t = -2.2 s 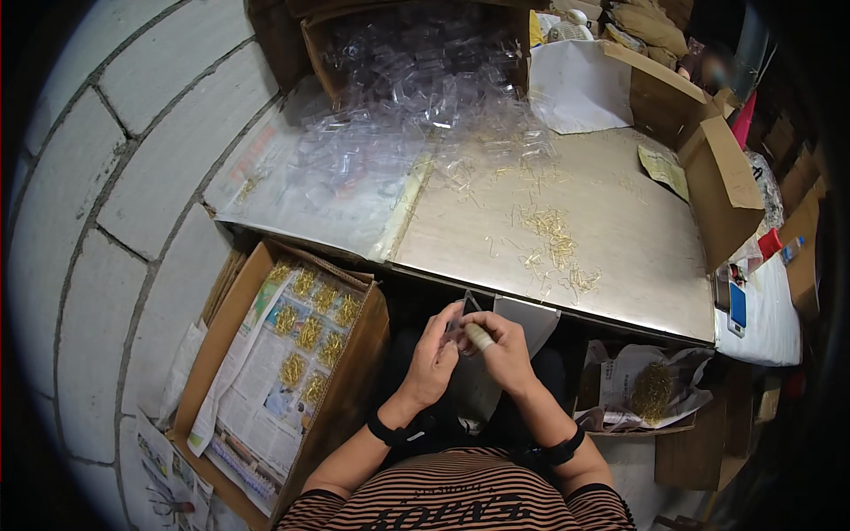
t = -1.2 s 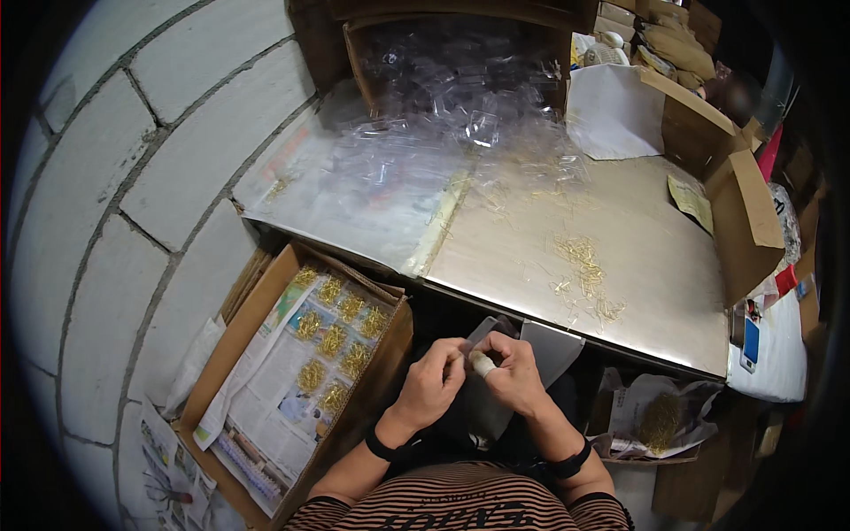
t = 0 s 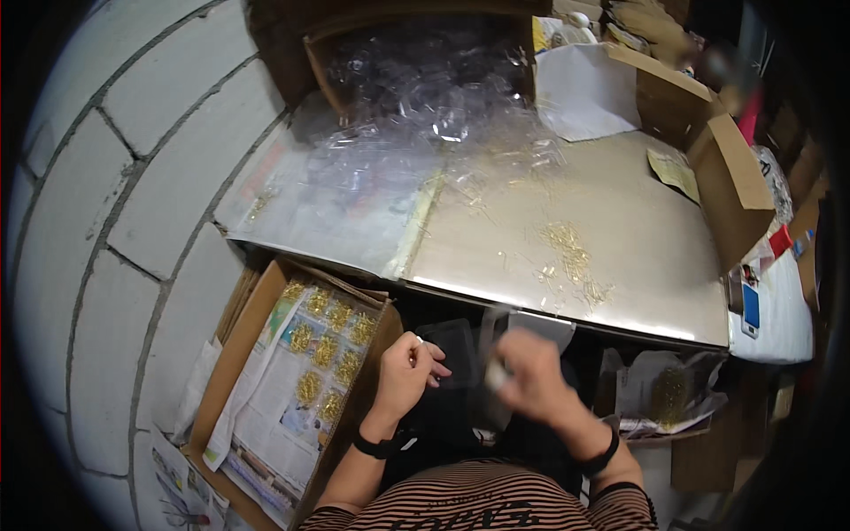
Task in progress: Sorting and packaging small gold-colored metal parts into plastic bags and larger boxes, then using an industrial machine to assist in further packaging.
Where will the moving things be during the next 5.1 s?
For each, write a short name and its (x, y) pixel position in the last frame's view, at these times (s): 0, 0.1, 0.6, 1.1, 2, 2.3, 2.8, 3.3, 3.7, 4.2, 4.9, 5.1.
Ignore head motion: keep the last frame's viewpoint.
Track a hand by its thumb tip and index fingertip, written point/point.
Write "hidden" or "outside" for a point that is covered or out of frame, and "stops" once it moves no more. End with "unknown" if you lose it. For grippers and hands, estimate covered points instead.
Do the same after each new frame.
clear plastic tray: (448, 353) (462, 361) (449, 440) (450, 423) (507, 396) (503, 403) (499, 406) (502, 399) (507, 404) (511, 401) (500, 404) (503, 400)
clear plastic tray: (495, 339) (504, 276) (451, 228) stops
bunch of gold paper clips: (571, 256) (571, 256) (571, 256) (552, 267) (511, 395) (506, 401) (499, 404) (502, 397) stops
left hand: (429, 346)/(432, 353) (442, 361)/(438, 352) (434, 436)/(433, 433) (439, 414)/(446, 410) (497, 376)/(514, 381) (493, 378)/(507, 382) (501, 389)/(504, 385) (499, 376)/(507, 382) (496, 376)/(507, 384) (500, 375)/(516, 384) (495, 378)/(511, 382) (495, 374)/(510, 374)
right hand: (491, 368)/(494, 361) (503, 305)/(505, 298) (581, 269)/(607, 249) (567, 256)/(569, 236) (534, 407)/(521, 385) (548, 351)/(536, 332) (530, 231)/(523, 207) (517, 235)/(512, 214) (500, 272)/(505, 241) (565, 400)/(552, 377) (510, 427)/(514, 392) (516, 423)/(522, 391)

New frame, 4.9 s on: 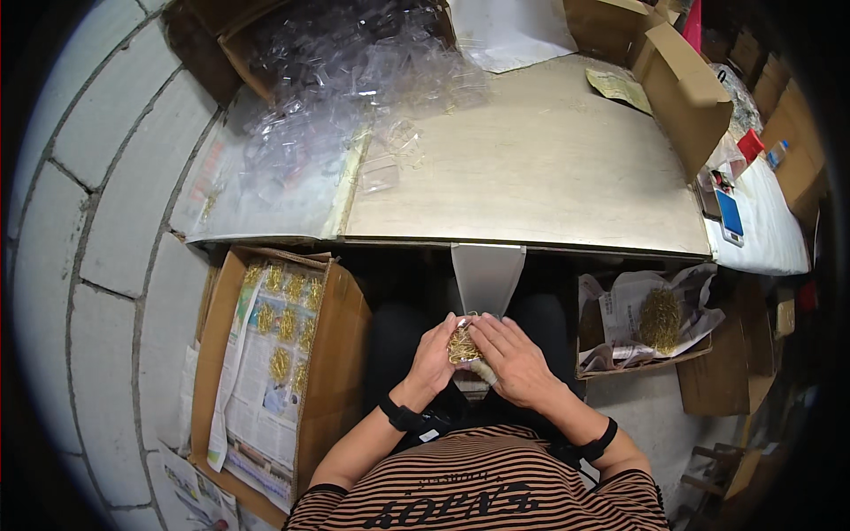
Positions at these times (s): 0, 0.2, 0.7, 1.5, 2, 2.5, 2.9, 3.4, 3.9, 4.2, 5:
clear plastic tray: (465, 345) (465, 340) (468, 348) (460, 337) (474, 333) (453, 342) (417, 335) (370, 325) (241, 342) (269, 358) hidden
bunch of gold paper clips: (462, 346) (462, 340) (467, 350) (460, 338) (473, 335) (454, 346) (416, 339) (367, 329) (242, 343) (269, 358) hidden
left hand: (454, 319)/(473, 321) (452, 314)/(469, 312) (458, 321)/(476, 318) (451, 312)/(466, 310) (458, 315)/(474, 312) (449, 319)/(459, 311) (440, 320)/(459, 310) (337, 311)/(358, 310) (226, 340)/(229, 338) (255, 358)/(259, 358) (456, 340)/(466, 332)
right hand: (479, 368)/(473, 330) (483, 363)/(480, 327) (472, 331)/(462, 306) (479, 350)/(471, 318) (497, 344)/(494, 315) (473, 357)/(465, 322) (433, 351)/(424, 305) (486, 299)/(482, 256) (536, 293)/(538, 252) (522, 300)/(516, 260) (562, 378)/(566, 371)

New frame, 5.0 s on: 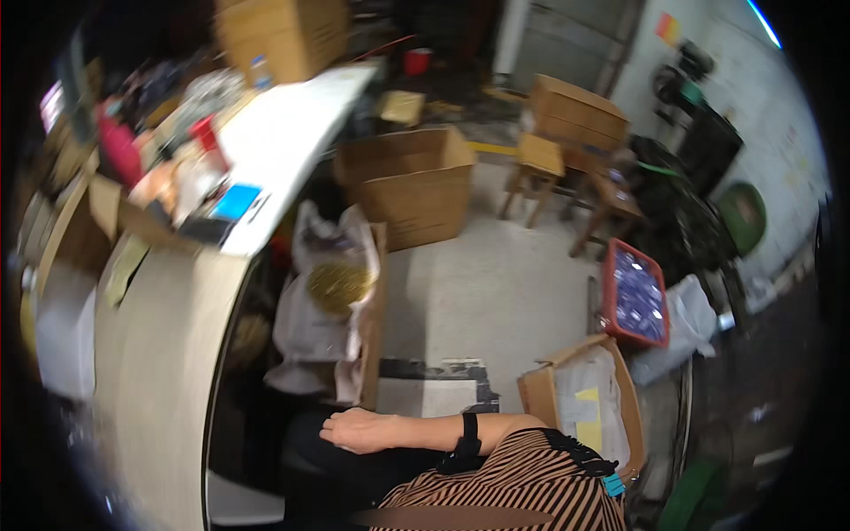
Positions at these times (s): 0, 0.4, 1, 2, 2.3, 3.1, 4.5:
left hand: outside (314, 488)/(321, 472) outside (134, 421)/(161, 423) (339, 235)/(353, 251) (487, 128)/(490, 139) (570, 153)/(562, 155)
right hand: (344, 442)/(340, 436) (431, 400)/(431, 398) (366, 414)/(347, 405) (508, 416)/(507, 416) (563, 357)/(559, 353) (589, 328)/(587, 332) (612, 215)/(612, 217)

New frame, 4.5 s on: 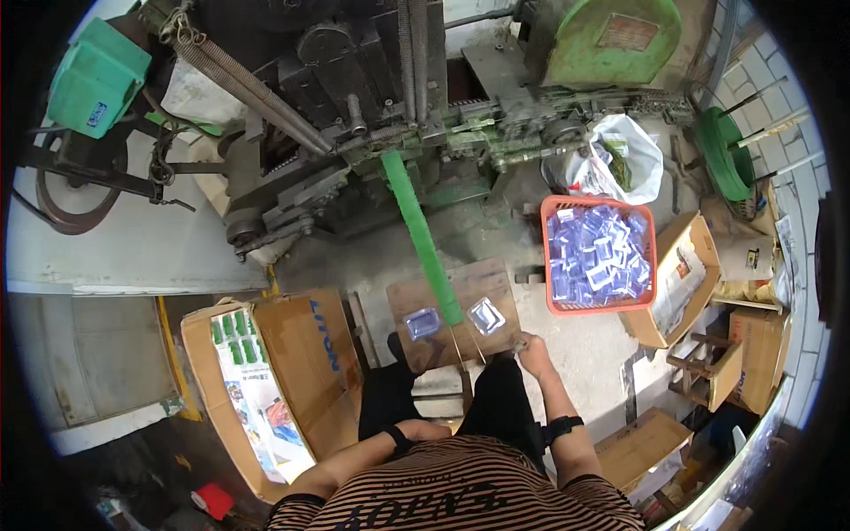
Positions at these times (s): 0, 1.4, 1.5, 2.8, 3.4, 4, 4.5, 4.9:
bunch of green paper clips: (449, 305) (449, 305) (449, 305) (464, 339) (469, 347) (238, 383) (227, 340) (224, 361)
clear plastic tray: hidden hidden hidden (469, 333) (473, 338) (240, 382) (228, 340) (225, 363)
left hand: (451, 448)/(445, 448) (426, 350)/(438, 344) (432, 344)/(442, 339) (447, 328)/(470, 321) (463, 323)/(476, 322) (228, 371)/(236, 365) (223, 350)/(223, 346) (195, 351)/(195, 341)
right hand: (521, 343)/(515, 337) (499, 306)/(500, 296) (498, 309)/(500, 299) (475, 325)/(466, 316) (481, 344)/(474, 334) (520, 310)/(521, 296) (508, 296)/(509, 284) (511, 292)/(513, 289)

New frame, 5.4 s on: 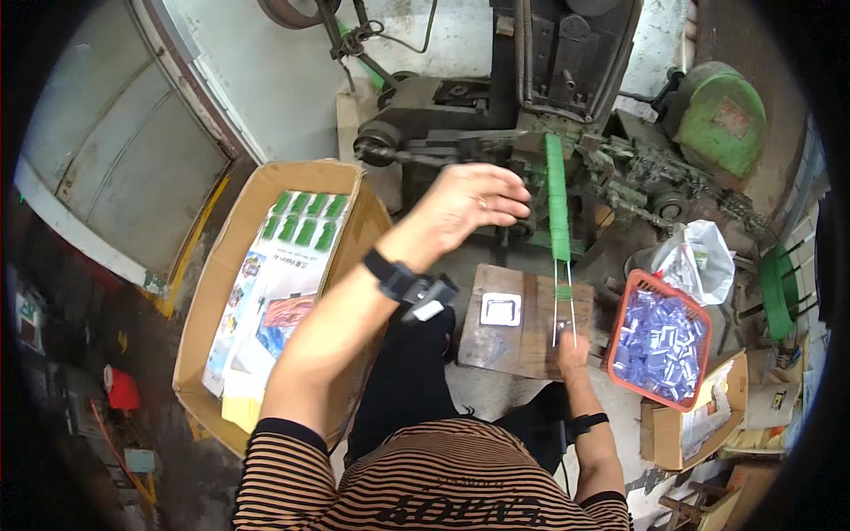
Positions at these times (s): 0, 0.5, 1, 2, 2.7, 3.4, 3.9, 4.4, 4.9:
bunch of green paper clips: (560, 242) (560, 242) (552, 246) (541, 334) (499, 358) (229, 228) (257, 262) stops
clear plastic tray: (564, 333) (579, 284) (518, 354) (535, 344) (495, 357) (228, 230) (257, 263) stops
left hand: (494, 180)/(507, 180) (518, 287)/(530, 280) (508, 315)/(520, 329) (534, 307)/(547, 319) (510, 316)/(525, 345) (234, 205)/(237, 214) (257, 243)/(258, 254) (242, 214)/(242, 218) (547, 301)/(551, 297)
right hand: (558, 340)/(559, 343) (589, 305)/(589, 308) (570, 256)/(558, 232) (559, 325)/(555, 314) (583, 354)/(585, 347) (562, 353)/(565, 350) (564, 364)/(565, 359) (593, 341)/(593, 334) (410, 331)/(379, 328)

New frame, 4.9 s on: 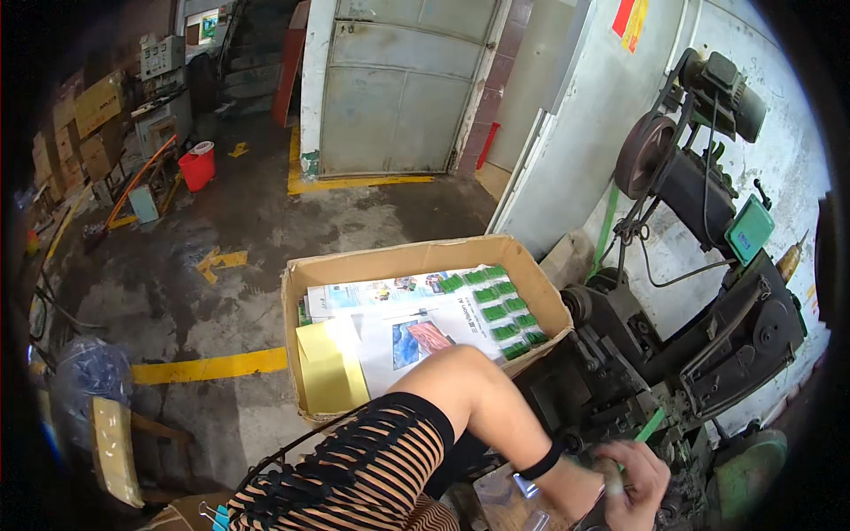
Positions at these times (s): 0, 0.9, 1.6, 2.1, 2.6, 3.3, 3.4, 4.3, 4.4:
left hand: (586, 502)/(589, 502) outside outside outside outside outside outside (491, 530)/(496, 530) outside
right hand: (617, 462)/(612, 451) (249, 437)/(265, 452) (155, 457)/(169, 441) (165, 504)/(167, 484) unknown

